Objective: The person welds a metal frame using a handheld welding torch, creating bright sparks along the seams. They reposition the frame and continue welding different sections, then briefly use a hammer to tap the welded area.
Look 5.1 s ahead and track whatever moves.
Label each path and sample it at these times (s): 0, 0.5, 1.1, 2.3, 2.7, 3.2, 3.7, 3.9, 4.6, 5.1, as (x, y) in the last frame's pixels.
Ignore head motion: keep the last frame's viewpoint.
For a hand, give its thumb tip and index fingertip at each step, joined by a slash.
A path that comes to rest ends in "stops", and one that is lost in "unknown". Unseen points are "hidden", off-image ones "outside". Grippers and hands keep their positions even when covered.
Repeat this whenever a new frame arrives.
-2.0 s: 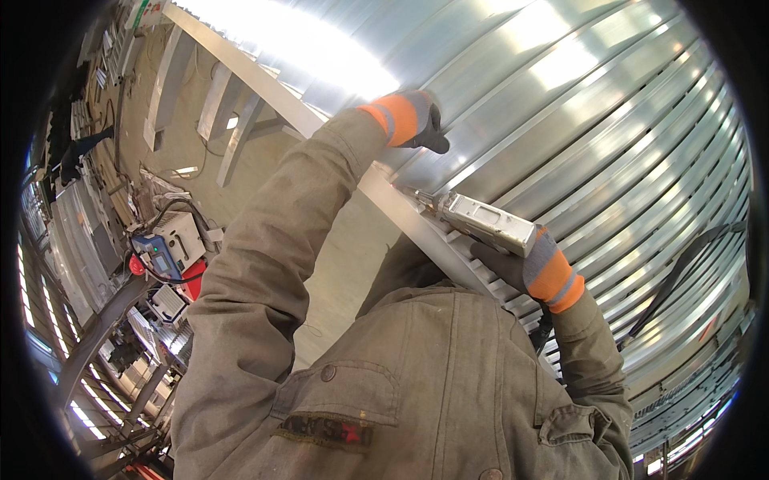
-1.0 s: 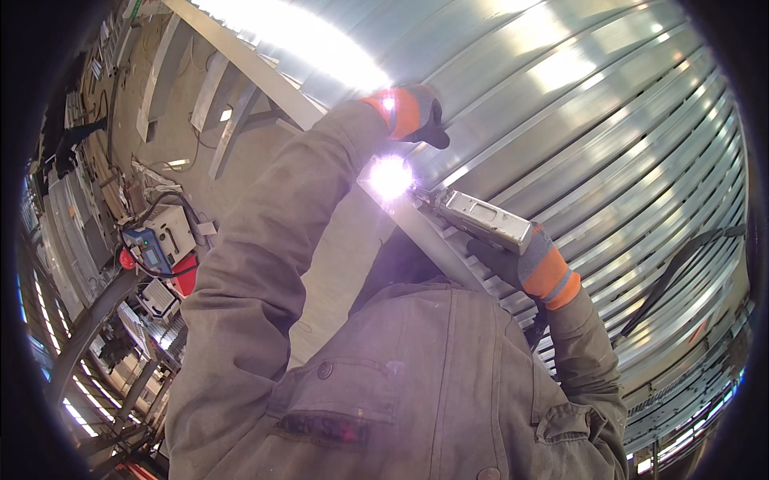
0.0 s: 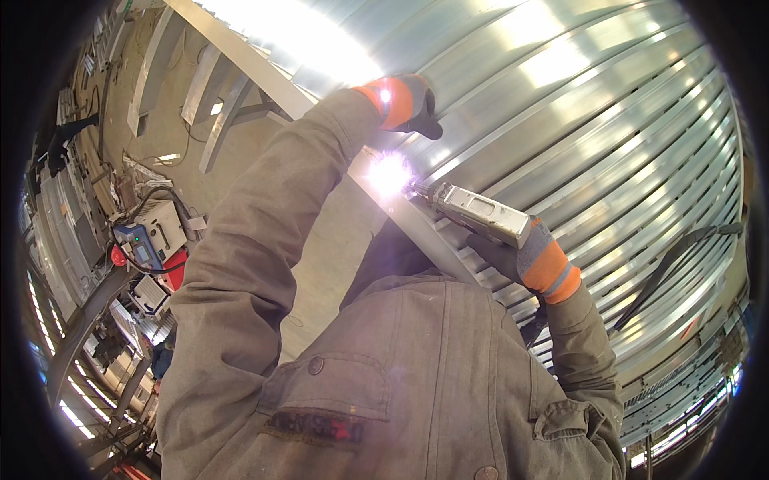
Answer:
silver handheld welding torch: (477, 212) (482, 208) (477, 206) (479, 207) (481, 209) (482, 209) (480, 205) (479, 201) (501, 205) (486, 212)
left hand: (437, 134)/(416, 125) (437, 136)/(416, 123) (439, 136)/(420, 122) (436, 135)/(419, 123) (437, 132)/(416, 124) (436, 133)/(418, 123) (441, 132)/(420, 129) (440, 131)/(418, 131) (414, 99)/(401, 99) (309, 122)/(305, 104)
right hand: (473, 244)/(468, 218) (477, 242)/(472, 214) (471, 238)/(467, 211) (476, 240)/(468, 212) (480, 241)/(470, 217) (480, 242)/(473, 220) (478, 235)/(478, 218) (477, 233)/(477, 215) (489, 243)/(491, 211) (480, 246)/(476, 219)

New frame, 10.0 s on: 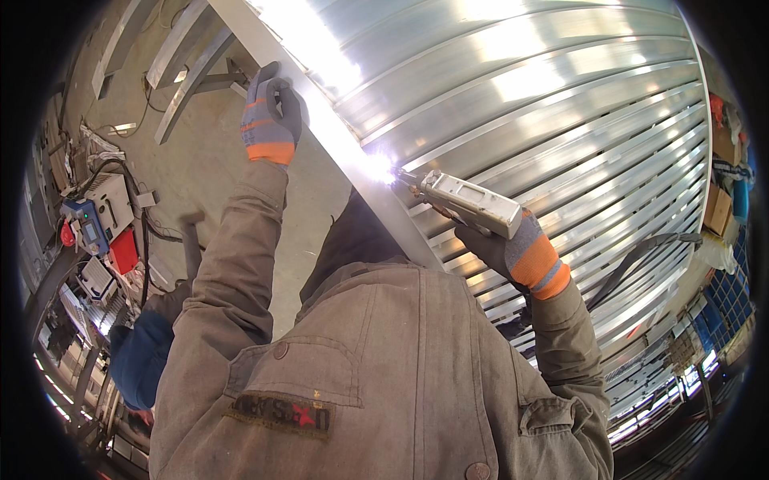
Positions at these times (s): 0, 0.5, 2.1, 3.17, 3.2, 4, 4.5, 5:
silver handheld welding torch: (469, 200) (466, 198) (470, 203) (466, 202) (466, 202) (507, 247) (485, 297) (428, 300)
black sleeved welding cable: (637, 251) (637, 251) (637, 251) (637, 251) (637, 251) (637, 251) (637, 251) (573, 309)
left hand: (288, 87)/(288, 82) (288, 87)/(289, 83) (286, 87)/(288, 84) (286, 86)/(289, 83) (286, 86)/(289, 83) (312, 75)/(313, 61) (472, 281)/(478, 279) (454, 291)/(463, 285)
right hand: (461, 236)/(456, 206) (461, 232)/(453, 204) (461, 233)/(458, 207) (461, 236)/(456, 206) (460, 234)/(453, 206) (488, 284)/(493, 249) (461, 336)/(499, 293) (536, 335)/(539, 344)

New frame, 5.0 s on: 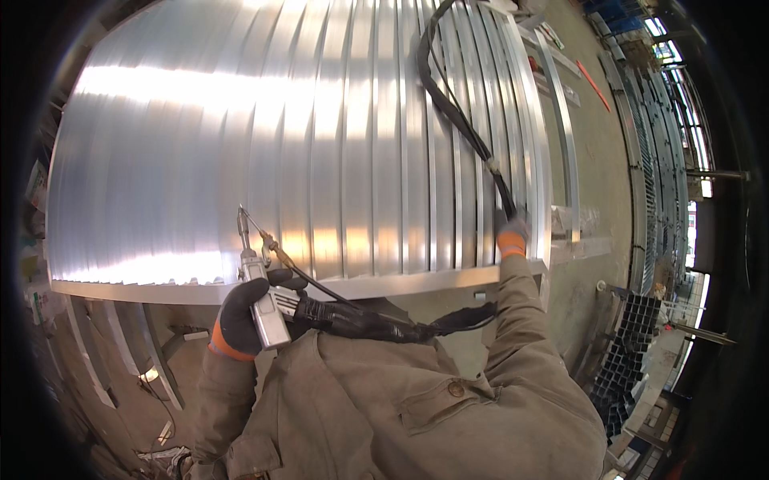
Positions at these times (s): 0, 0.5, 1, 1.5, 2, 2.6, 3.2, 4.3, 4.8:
silver handheld welding torch: (264, 306) (255, 295) (300, 258) (319, 246) (328, 262) (285, 248) (268, 244) stops
black sleeved welding cable: (487, 158) (561, 118) (429, 93) stops
left hand: (257, 283)/(289, 273) (250, 283)/(277, 260) (290, 244)/(307, 231) (301, 264)/(299, 251) (221, 237)/(218, 243) (241, 238)/(232, 248) stops
right hand: (496, 212)/(514, 212) (572, 155)/(576, 161) (356, 226)/(335, 200) (348, 246)/(322, 218) (341, 289)/(328, 264) (294, 268)/(287, 255) (277, 263)/(268, 254) (276, 258)/(267, 252) (274, 258)/(260, 251)

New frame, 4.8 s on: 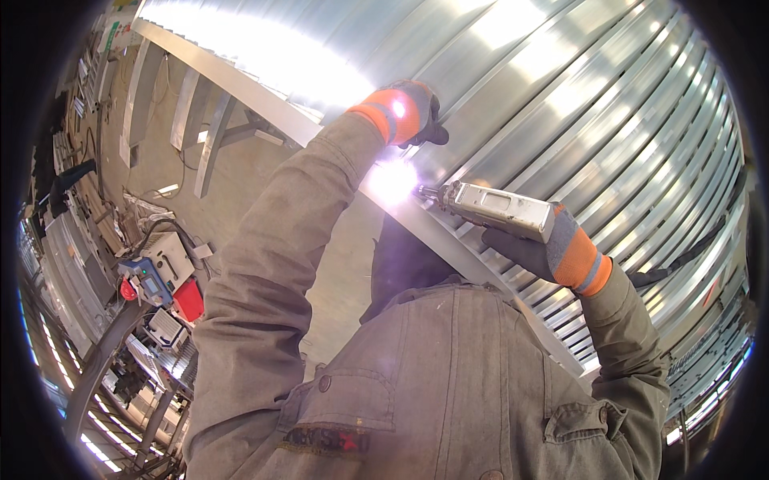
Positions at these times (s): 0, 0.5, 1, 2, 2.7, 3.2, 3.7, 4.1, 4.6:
silver handheld welding torch: (494, 210) (493, 209) (496, 213) (497, 215) (550, 245) (553, 267) (548, 225) (516, 182) (535, 200)
left hand: (440, 139)/(415, 135) (441, 138)/(420, 131) (441, 135)/(416, 135) (476, 158)/(454, 147) (477, 170)/(452, 160) (474, 167)/(447, 164) (430, 174)/(413, 162) (388, 173)/(371, 170) (377, 190)/(384, 142)
right hand: (490, 241)/(479, 213) (487, 241)/(474, 210) (491, 243)/(480, 214) (496, 245)/(489, 223) (537, 276)/(533, 245) (538, 297)/(545, 272) (545, 257)/(555, 234) (512, 200)/(521, 179) (507, 283)/(527, 271)

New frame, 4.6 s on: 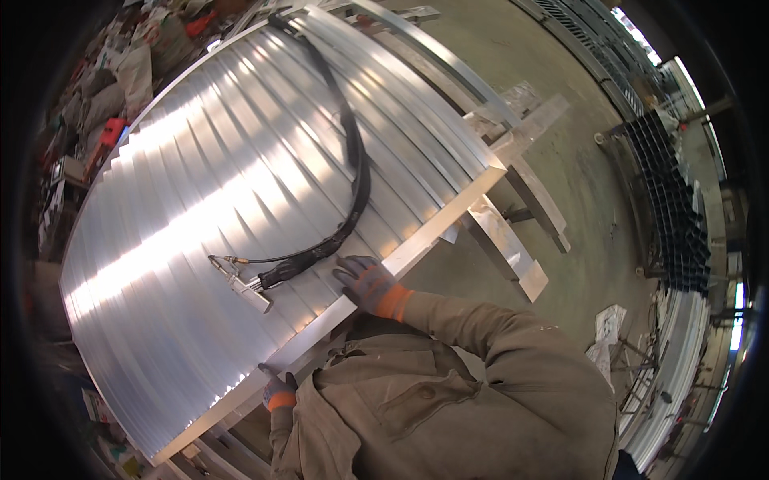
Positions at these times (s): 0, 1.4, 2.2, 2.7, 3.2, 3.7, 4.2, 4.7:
left hand: (287, 374)/(255, 361) (427, 328)/(418, 321) (519, 288)/(513, 291) (565, 232)/(559, 236) (565, 236)/(559, 243) (551, 155)/(537, 157) (527, 113)/(512, 113) (540, 131)/(533, 155)
right hand: (345, 291)/(334, 273) (495, 381)/(494, 380) (543, 352)/(539, 354) (579, 313)/(576, 314) (622, 250)/(619, 249) (576, 179)/(574, 182) (566, 132)/(567, 135) (477, 63)/(475, 64)

